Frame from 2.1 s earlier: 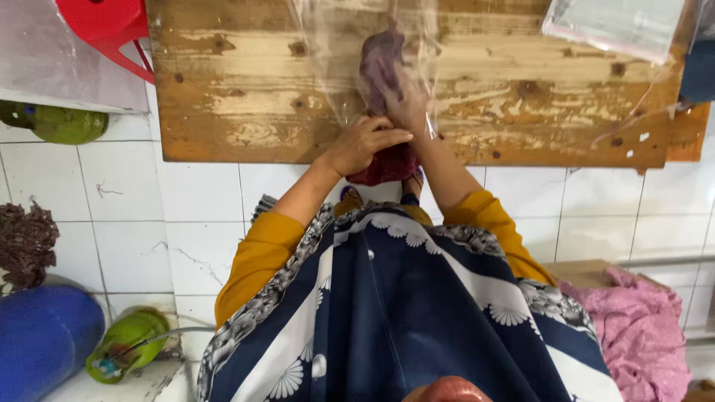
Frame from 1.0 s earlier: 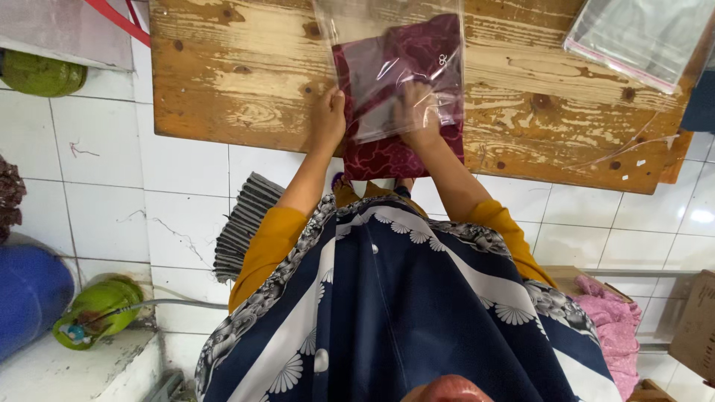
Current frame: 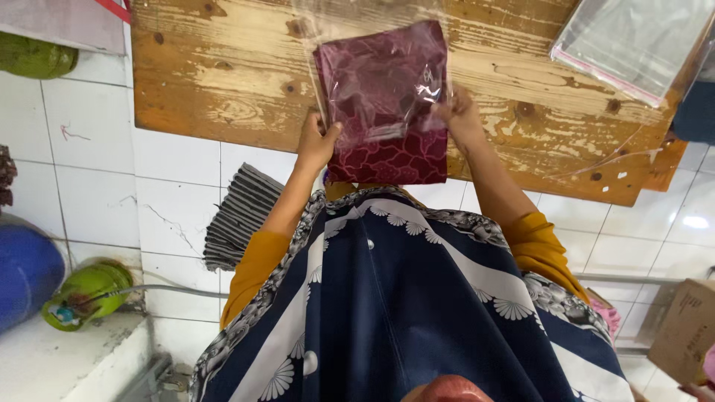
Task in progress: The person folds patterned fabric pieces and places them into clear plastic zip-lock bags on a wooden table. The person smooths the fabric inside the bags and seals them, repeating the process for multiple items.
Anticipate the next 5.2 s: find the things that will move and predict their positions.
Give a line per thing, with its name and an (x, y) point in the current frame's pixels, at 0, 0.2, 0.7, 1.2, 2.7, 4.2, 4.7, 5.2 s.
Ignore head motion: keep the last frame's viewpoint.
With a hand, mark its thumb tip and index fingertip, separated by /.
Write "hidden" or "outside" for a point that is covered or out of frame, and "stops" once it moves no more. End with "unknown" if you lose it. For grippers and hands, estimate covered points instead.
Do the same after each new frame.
folded maroon patterned fabric: (383, 106) (381, 112) (400, 150) (421, 189) (427, 184) (365, 55) (358, 45) (351, 47)
clear plastic bag: (378, 61) (373, 65) (398, 124) (418, 149) (431, 179) (363, 56) (359, 48) (352, 50)
left hand: (337, 126)/(328, 121) (342, 134)/(339, 125) (334, 142)/(347, 141) (342, 174)/(356, 170) (336, 179)/(345, 182) (328, 13)/outside (321, 112)/(298, 91) (316, 128)/(288, 120)
right hand: (434, 110)/(442, 96) (427, 117)/(428, 111) (463, 121)/(449, 131) (493, 161)/(474, 168) (514, 171)/(509, 172) outside outside outside

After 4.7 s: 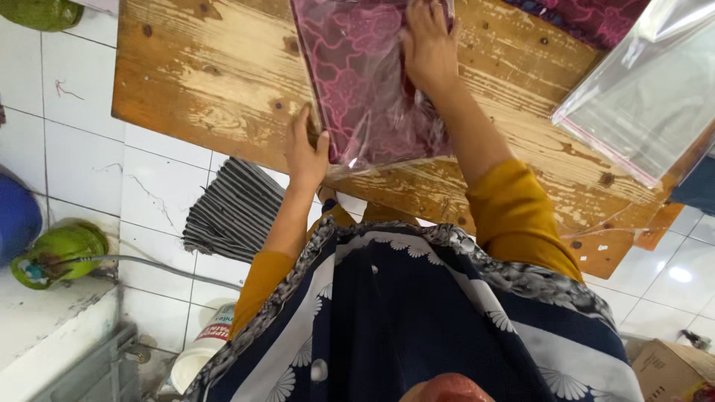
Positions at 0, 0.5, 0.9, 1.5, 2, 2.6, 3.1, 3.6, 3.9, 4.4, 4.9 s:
folded maroon patterned fabric: (374, 73) (367, 74) (361, 75) (350, 86) (340, 82) (334, 92) (332, 103) (299, 80) (286, 60) (322, 98) (335, 107)
clear plastic bag: (374, 76) (367, 78) (361, 80) (350, 91) (340, 85) (337, 95) (332, 105) (301, 83) (289, 63) (325, 102) (336, 111)
left hand: (323, 134)/(303, 108) (316, 151)/(287, 138) (325, 145)/(319, 147) (316, 165)/(299, 148) (314, 171)/(319, 153) (289, 146)/(276, 142) (325, 173)/(320, 159) (294, 144)/(289, 141) (292, 151)/(288, 144) (271, 118)/(268, 99) (293, 167)/(285, 156)
right hand: (410, 25)/(413, 0) (428, 27)/(441, 10) (429, 108)/(437, 99) (373, 129)/(383, 91) (294, 95)/(281, 71) (420, 101)/(432, 83) (353, 189)/(345, 171) (302, 132)/(291, 105) (258, 83)/(247, 56) (308, 129)/(301, 97) (323, 196)/(316, 164)

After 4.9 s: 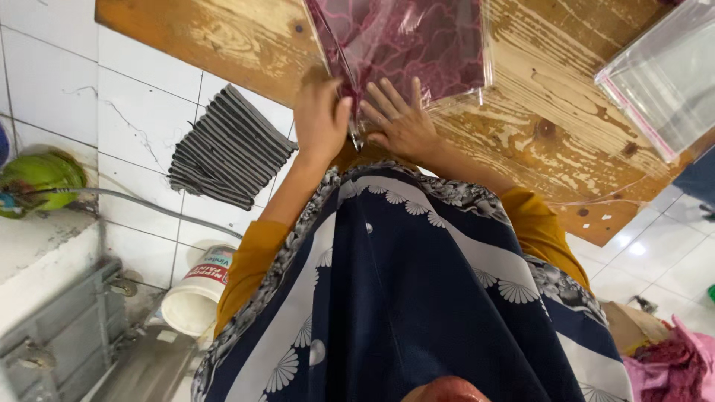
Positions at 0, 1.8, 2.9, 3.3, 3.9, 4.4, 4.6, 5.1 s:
folded maroon patterned fabric: (402, 31) (385, 15) (380, 24) (383, 22) (374, 31) (369, 26) (373, 10) (364, 52)
clear plastic bag: (402, 37) (386, 17) (380, 33) (382, 32) (377, 42) (377, 36) (383, 21) (371, 60)
left hand: (347, 100)/(337, 86) (348, 18)/outside (326, 97)/(333, 100) (328, 94)/(336, 99) (328, 105)/(332, 105) (345, 106)/(349, 106) (353, 105)/(355, 106) (338, 112)/(337, 115)

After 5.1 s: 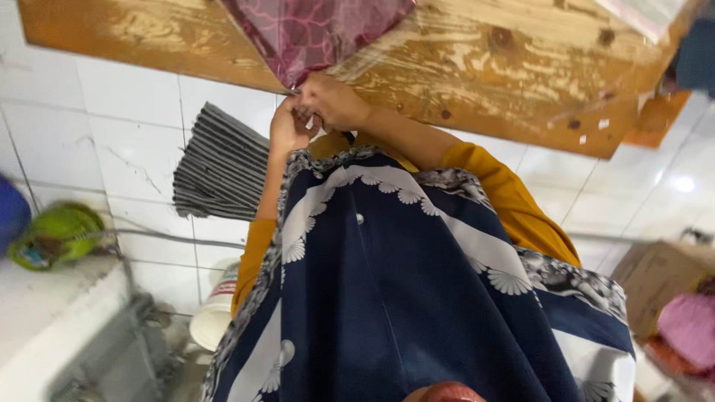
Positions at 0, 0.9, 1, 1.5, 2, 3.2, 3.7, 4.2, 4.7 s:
folded maroon patterned fabric: (313, 27) (329, 18) (328, 17) (339, 20) (318, 22) outside outside outside outside
clear plastic bag: (317, 32) (332, 25) (332, 24) (339, 25) (324, 28) outside outside outside outside
left hand: (300, 97)/(301, 100) (302, 95)/(308, 94) (303, 95)/(308, 94) (312, 93)/(314, 96) (294, 102)/(297, 102) (308, 78)/(308, 66) (303, 76)/(290, 61) (237, 29)/(242, 28) (196, 20)/(192, 18)
right hand: (310, 105)/(311, 100) (321, 91)/(323, 88) (318, 91)/(319, 88) (319, 98)/(319, 96) (637, 14)/(641, 17) (383, 8)/outside outside outside outside

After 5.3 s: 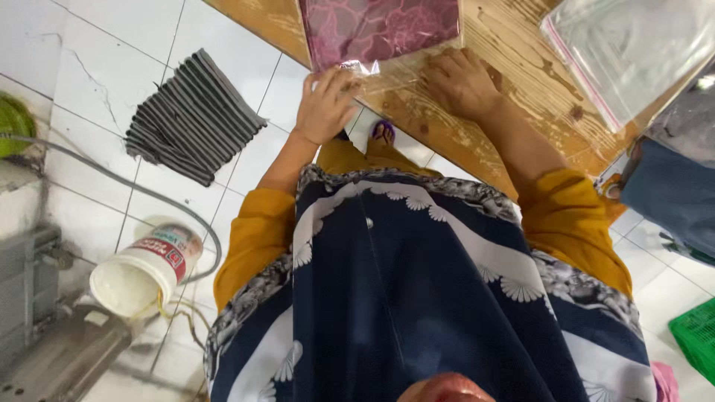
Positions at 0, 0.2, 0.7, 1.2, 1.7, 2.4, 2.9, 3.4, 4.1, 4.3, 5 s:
folded maroon patterned fabric: (380, 25) (375, 26) (365, 26) (363, 26) (368, 28) (357, 30) outside outside outside outside outside
clear plastic bag: (382, 32) (377, 33) (366, 32) (361, 28) (366, 30) (355, 32) outside outside outside outside outside
left hand: (352, 116)/(354, 94) (335, 106)/(338, 93) (317, 114)/(322, 100) (309, 101)/(307, 98) (305, 82)/(303, 87) (310, 83)/(301, 61) (314, 90)/(320, 68) (284, 54)/(248, 15) outside outside outside
right hand: (429, 91)/(426, 73) (438, 92)/(434, 75) (437, 77)/(439, 73) (440, 64)/(439, 64) (442, 58)/(448, 58) (445, 74)/(441, 49) (364, 110)/(363, 67) outside outside outside outside

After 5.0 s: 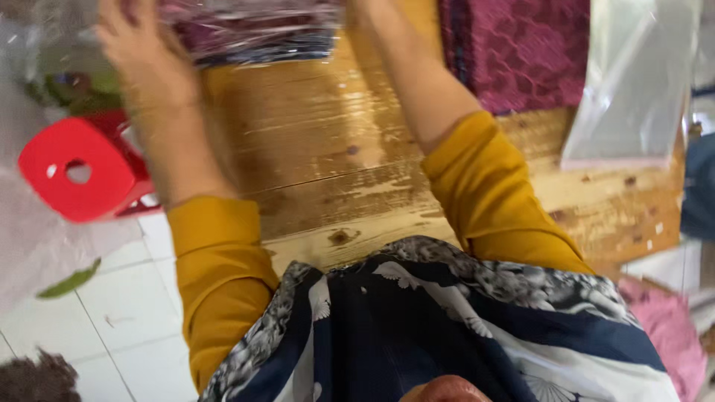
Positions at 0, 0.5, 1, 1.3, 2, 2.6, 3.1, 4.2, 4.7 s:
folded maroon patterned fabric: (248, 17) outside hidden hidden hidden hidden hidden hidden hidden
clear plastic bag: (248, 19) outside hidden hidden hidden hidden hidden hidden hidden
clear plastic bag: (631, 73) (631, 73) outside outside (630, 249) (514, 273) (452, 266) (487, 267) (509, 310)
left hand: (163, 24)/outside (408, 156)/(410, 148) (538, 146)/(540, 139) (554, 131)/(533, 150) (445, 205)/(428, 197) (401, 221)/(401, 221) (376, 243)/(377, 237) (445, 236)/(443, 235) (421, 250)/(416, 252)
right hand: (354, 10)/outside (611, 138)/(614, 134) (639, 145)/(638, 147) (652, 167)/(647, 170) (528, 267)/(526, 271) (506, 238)/(511, 239) (452, 195)/(452, 192) (452, 212)/(447, 214) (437, 227)/(427, 214)

